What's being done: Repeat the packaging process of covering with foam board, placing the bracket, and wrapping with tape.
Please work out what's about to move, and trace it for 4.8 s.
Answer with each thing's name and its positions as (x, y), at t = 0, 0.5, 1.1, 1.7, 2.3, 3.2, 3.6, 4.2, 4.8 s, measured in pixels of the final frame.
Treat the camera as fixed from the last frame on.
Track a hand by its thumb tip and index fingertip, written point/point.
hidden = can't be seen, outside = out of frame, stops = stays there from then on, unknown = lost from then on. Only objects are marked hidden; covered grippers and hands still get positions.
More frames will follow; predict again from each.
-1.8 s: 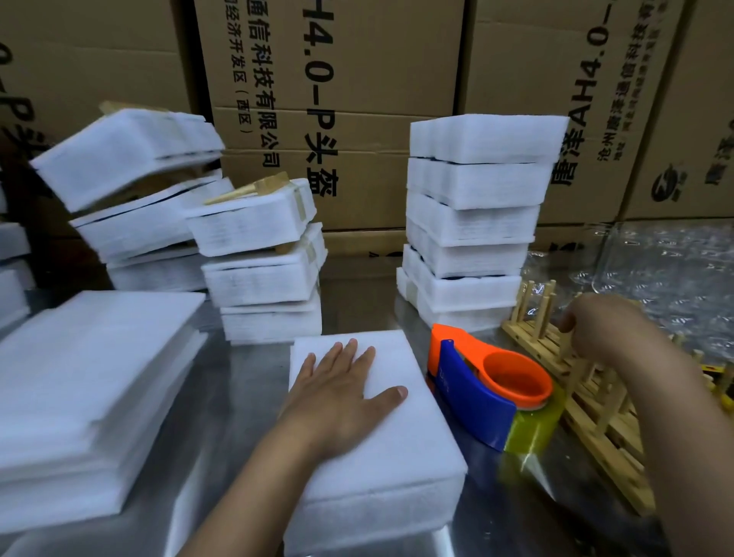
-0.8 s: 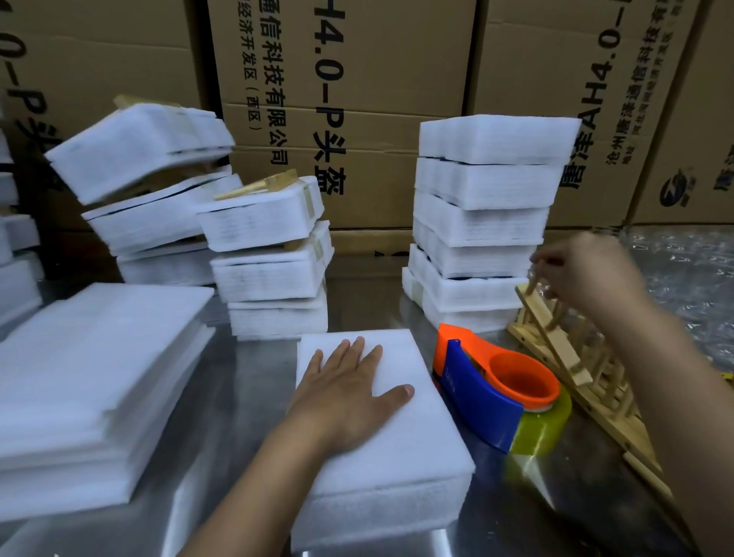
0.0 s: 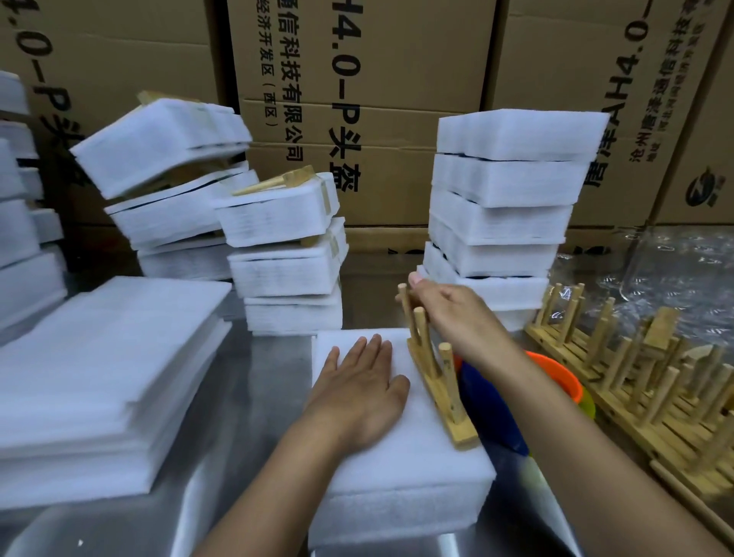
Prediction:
wooden three-peg bracket: (437, 377) (415, 385) (425, 386) (435, 413) stops
blue and orange tape dispenser: (533, 393) (533, 393) (533, 393) (533, 393) (510, 399) (480, 278) (445, 316) (443, 319) (446, 323)
left hand: (397, 369)/(388, 332) (399, 372)/(397, 335) (394, 368)/(387, 334) (319, 330)/(329, 342) (318, 320)/(327, 342) (323, 296)/(346, 300) (321, 291)/(363, 316) (343, 321)/(358, 321) (348, 324)/(363, 328)
right hand: (409, 275)/(401, 310) (404, 352)/(395, 348) (414, 386)/(408, 365) (412, 316)/(411, 302) (459, 326)/(465, 301) (537, 257)/(542, 241) (506, 291)/(497, 277) (496, 282)/(486, 271) (507, 264)/(474, 268)

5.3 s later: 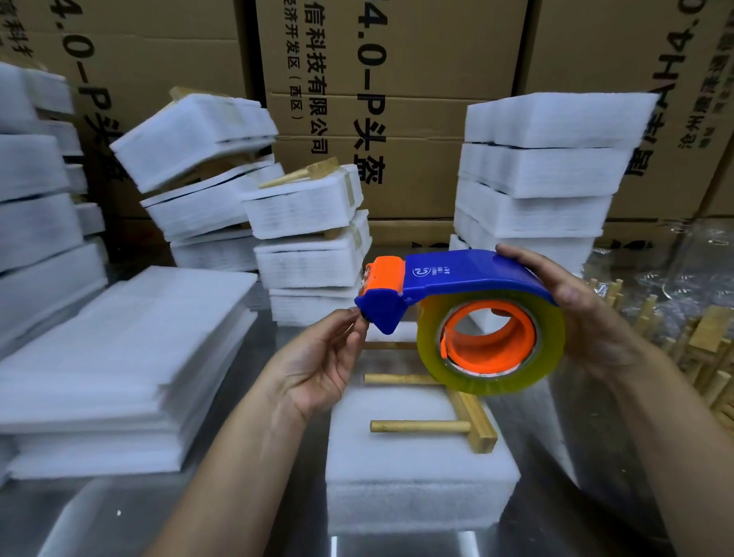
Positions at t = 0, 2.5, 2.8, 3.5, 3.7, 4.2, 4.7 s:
blue and orange tape dispenser: (470, 317) (609, 358) (590, 355) (576, 351) (571, 358) (559, 367) (554, 372)
left hand: (364, 317)/(375, 317) (280, 360)/(284, 357) (283, 275)/(320, 313) (303, 383)/(297, 353) (308, 395)/(306, 376) (346, 412)/(349, 400) (330, 421)/(322, 422)
right hand: (554, 305)/(499, 247) (554, 373)/(553, 336) (627, 365)/(618, 291) (616, 364)/(604, 295) (611, 374)/(598, 305) (600, 383)/(587, 318) (602, 392)/(575, 321)

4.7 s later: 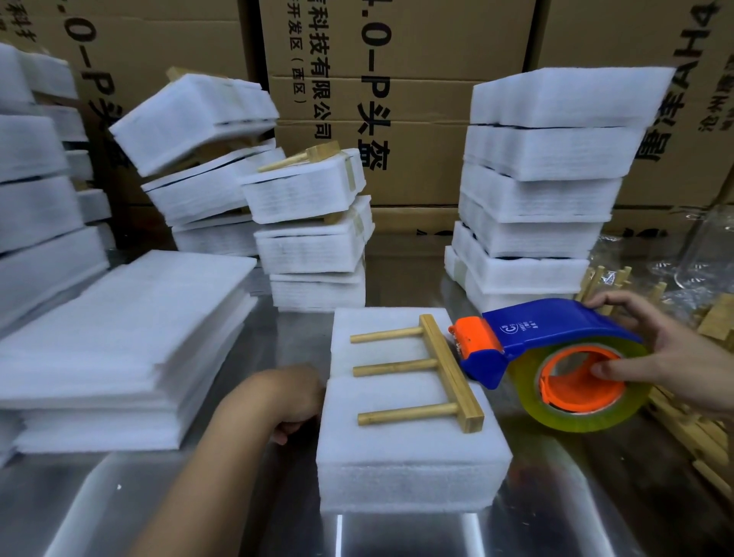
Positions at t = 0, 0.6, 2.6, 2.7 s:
blue and orange tape dispenser: (555, 359) (553, 366) (484, 352) (495, 352)
left hand: (327, 404)/(319, 405) (305, 393)/(307, 386) unknown
right hand: (602, 380)/(578, 307) (599, 387)/(577, 315) (514, 375)/(506, 301) (526, 376)/(513, 297)

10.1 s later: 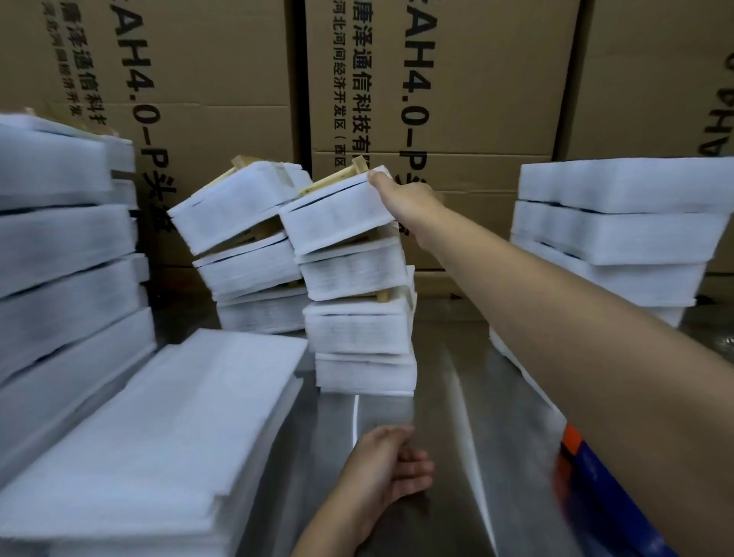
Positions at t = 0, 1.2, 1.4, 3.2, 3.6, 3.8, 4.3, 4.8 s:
white foam tray of cups: (625, 185) (622, 184) (639, 145) outside stops
white foam cover sheet: (172, 419) (172, 419) (172, 419) (172, 419) (183, 406) (189, 390) (459, 398) (484, 477)
left hand: (412, 429)/(419, 432) (410, 439)/(422, 436) (411, 439)/(423, 437) (395, 438)/(405, 429) unknown
right hand: (368, 165)/(394, 196) (659, 194)/(650, 158) (655, 177)/(648, 124) (393, 455)/(374, 422) (246, 440)/(228, 411) (272, 412)/(256, 393) (534, 455)/(558, 447) (575, 508)/(556, 491)

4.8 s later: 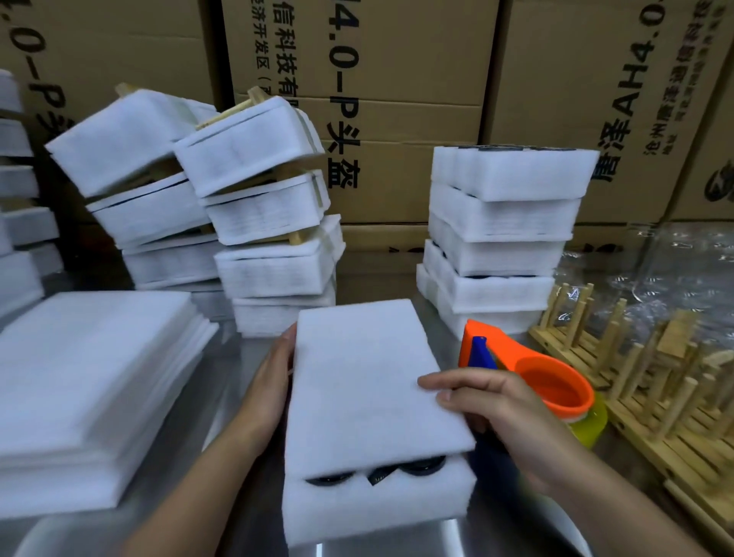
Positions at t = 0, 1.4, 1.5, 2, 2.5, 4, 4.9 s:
white foam cover sheet: (369, 388) (367, 411) (368, 411) (367, 404) (366, 403) (373, 417) (373, 417)
wooden three-peg bracket: (674, 341) (674, 341) (674, 341) (674, 341) (674, 341) (675, 353) (424, 351)
left hand: (295, 322)/(321, 323) (316, 355)/(323, 353) (316, 348)/(325, 350) (313, 345)/(324, 336) (319, 351)/(298, 330) (416, 374)/(409, 331) (416, 380)/(407, 337)
right hand: (435, 402)/(417, 389) (410, 401)/(414, 350) (413, 390)/(414, 349) (409, 387)/(406, 351) (408, 396)/(404, 353) (643, 325)/(666, 294) (440, 338)/(437, 309)

